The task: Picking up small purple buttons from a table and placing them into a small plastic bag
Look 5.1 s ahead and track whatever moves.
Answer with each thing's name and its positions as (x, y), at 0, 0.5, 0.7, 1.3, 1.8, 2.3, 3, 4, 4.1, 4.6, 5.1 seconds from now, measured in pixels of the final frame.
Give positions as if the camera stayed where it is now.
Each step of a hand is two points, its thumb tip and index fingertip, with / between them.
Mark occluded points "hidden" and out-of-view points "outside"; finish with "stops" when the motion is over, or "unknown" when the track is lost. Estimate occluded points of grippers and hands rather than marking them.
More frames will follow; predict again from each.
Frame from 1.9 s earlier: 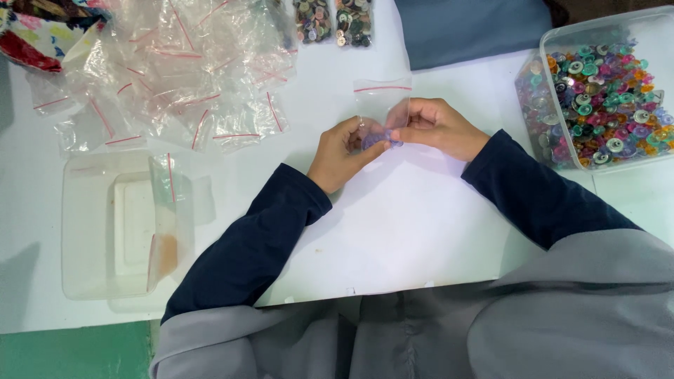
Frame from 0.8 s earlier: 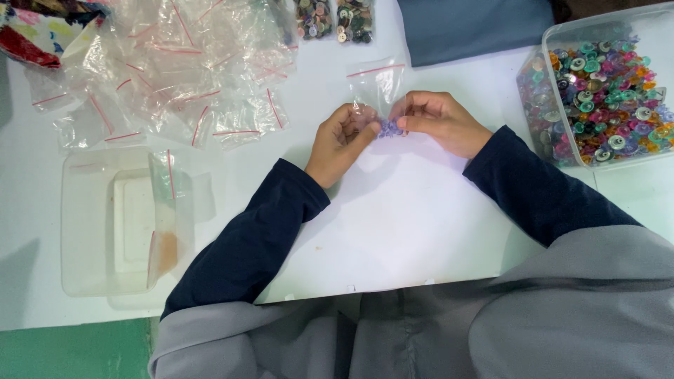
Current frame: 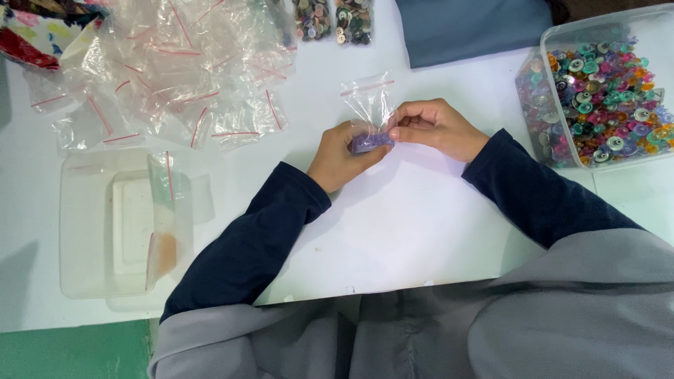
small zip bag of purple buttons: (370, 113) (380, 110) (376, 111) (385, 104) (388, 106) (390, 112) (394, 143) (389, 148) (389, 149) (386, 156) (386, 163)
left hand: (389, 148)/(379, 137) (389, 147)/(383, 138) (387, 149)/(381, 138) (377, 125)/(374, 130) (377, 126)/(375, 135) (378, 125)/(377, 124) (378, 127)/(379, 122) (370, 122)/(379, 131) (370, 122)/(378, 127) (374, 123)/(376, 137) (384, 130)/(382, 135)
right hand: (389, 135)/(386, 131) (392, 135)/(391, 131) (391, 137)/(391, 133) (393, 127)/(393, 123) (392, 133)/(391, 127) (390, 133)/(389, 136) (387, 129)/(385, 142) (400, 107)/(396, 141) (401, 111)/(401, 139) (388, 126)/(393, 149) (388, 130)/(389, 145)

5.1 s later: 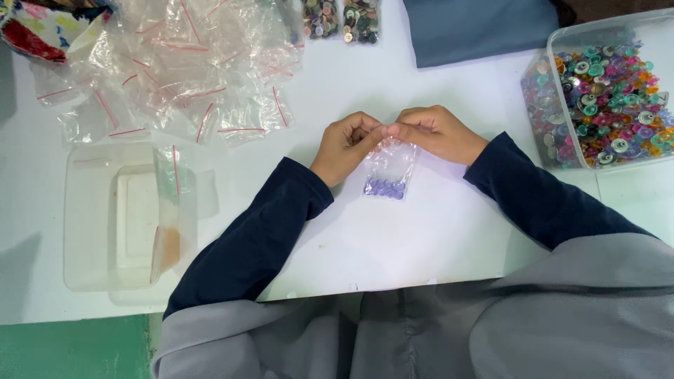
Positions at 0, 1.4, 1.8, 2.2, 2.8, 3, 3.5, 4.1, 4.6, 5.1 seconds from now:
small zip bag of purple buttons: (390, 162) (369, 125) (374, 114) (324, 132) (48, 251) (65, 236) (137, 225) (148, 231) (147, 224) (152, 225)
left hand: (389, 130)/(386, 134) (329, 93)/(348, 118) (381, 138)/(370, 126) (334, 160)/(317, 155) (76, 275)/(57, 290) (71, 254)/(54, 260) (151, 234)/(139, 233) (153, 246)/(142, 224) (113, 241)/(136, 210) (115, 232)/(143, 206)
right hand: (392, 130)/(394, 145) (387, 149)/(383, 142) (387, 144)/(380, 135) (333, 160)/(325, 151) (93, 255)/(82, 240) (15, 259)/outside (143, 224)/(110, 220) (153, 206)/(149, 218) (157, 205)/(142, 224) (162, 209)/(149, 225)

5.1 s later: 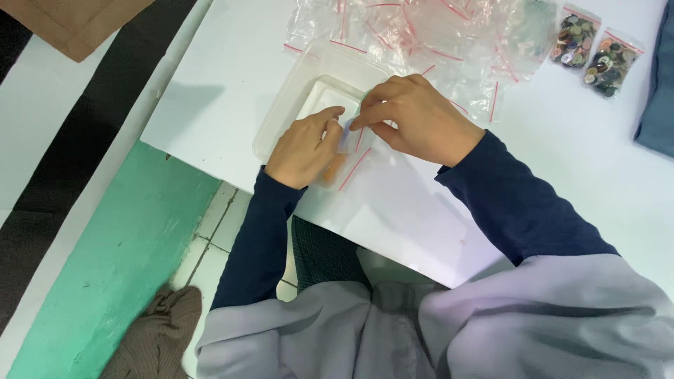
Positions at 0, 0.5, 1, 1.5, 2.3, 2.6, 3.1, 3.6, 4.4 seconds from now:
small zip bag of purple buttons: (353, 133) (359, 134) (358, 143) (361, 143) stops
left hand: (333, 120)/(342, 111) (339, 120)/(355, 117) (347, 125)/(358, 121) (345, 142)/(348, 121) (346, 141)/(353, 136) (350, 143)/(349, 127) (338, 128)/(348, 120) (341, 126)/(350, 116) (347, 121)/(360, 106)
right hand: (372, 124)/(353, 131) (381, 129)/(362, 135) (382, 143)/(372, 129) (380, 126)/(374, 126) (382, 123)/(359, 114) (375, 138)/(368, 136) (394, 125)/(368, 94) (392, 126)/(377, 105) (390, 122)/(383, 98)

